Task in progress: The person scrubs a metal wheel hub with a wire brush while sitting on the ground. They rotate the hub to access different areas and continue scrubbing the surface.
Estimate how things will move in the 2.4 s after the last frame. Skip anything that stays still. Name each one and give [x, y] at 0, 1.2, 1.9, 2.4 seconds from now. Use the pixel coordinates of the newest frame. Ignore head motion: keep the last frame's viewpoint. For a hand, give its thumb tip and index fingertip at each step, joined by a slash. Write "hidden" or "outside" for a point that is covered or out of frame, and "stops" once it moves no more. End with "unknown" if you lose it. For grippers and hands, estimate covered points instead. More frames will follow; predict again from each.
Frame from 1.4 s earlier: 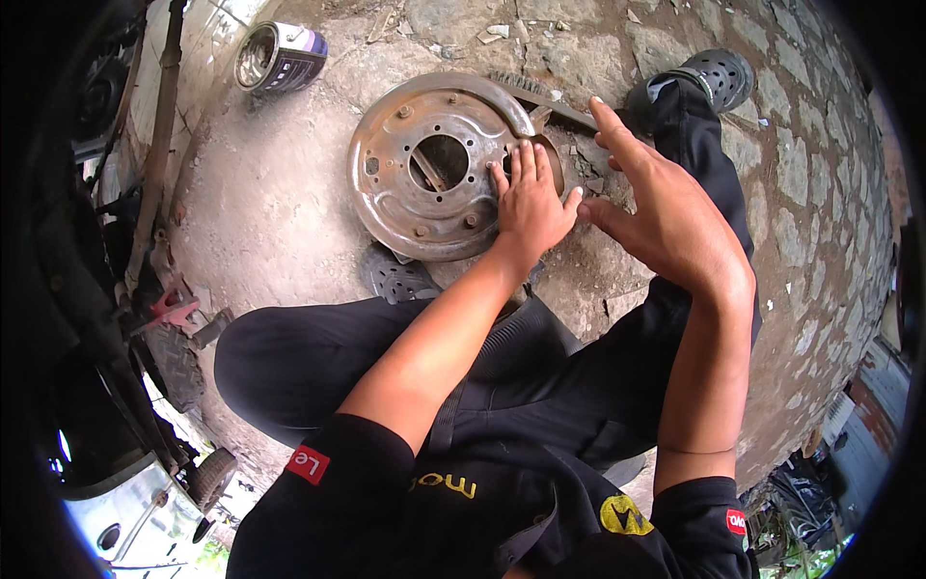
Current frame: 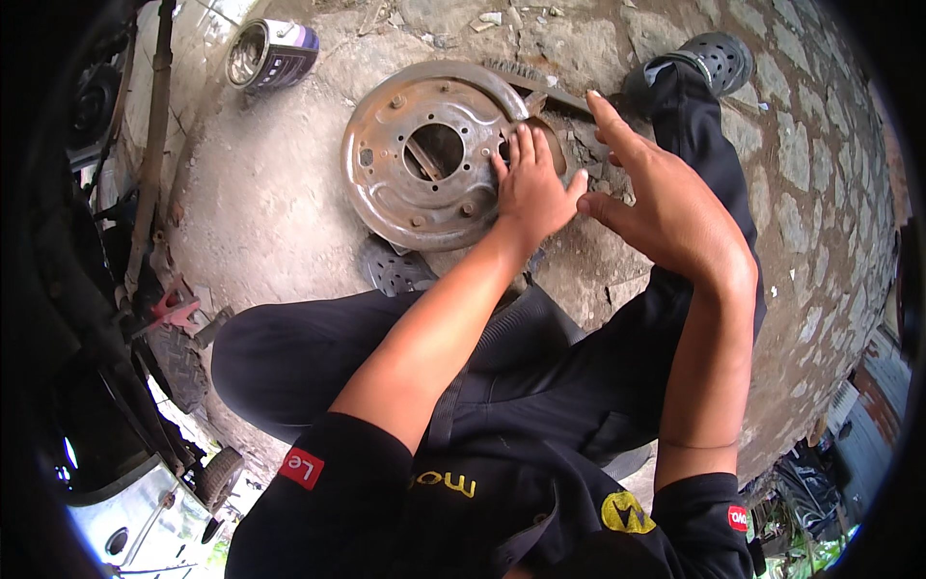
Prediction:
right hand: [594, 204]/[597, 98] [590, 199]/[596, 91] [591, 197]/[595, 99] [590, 185]/[593, 88]

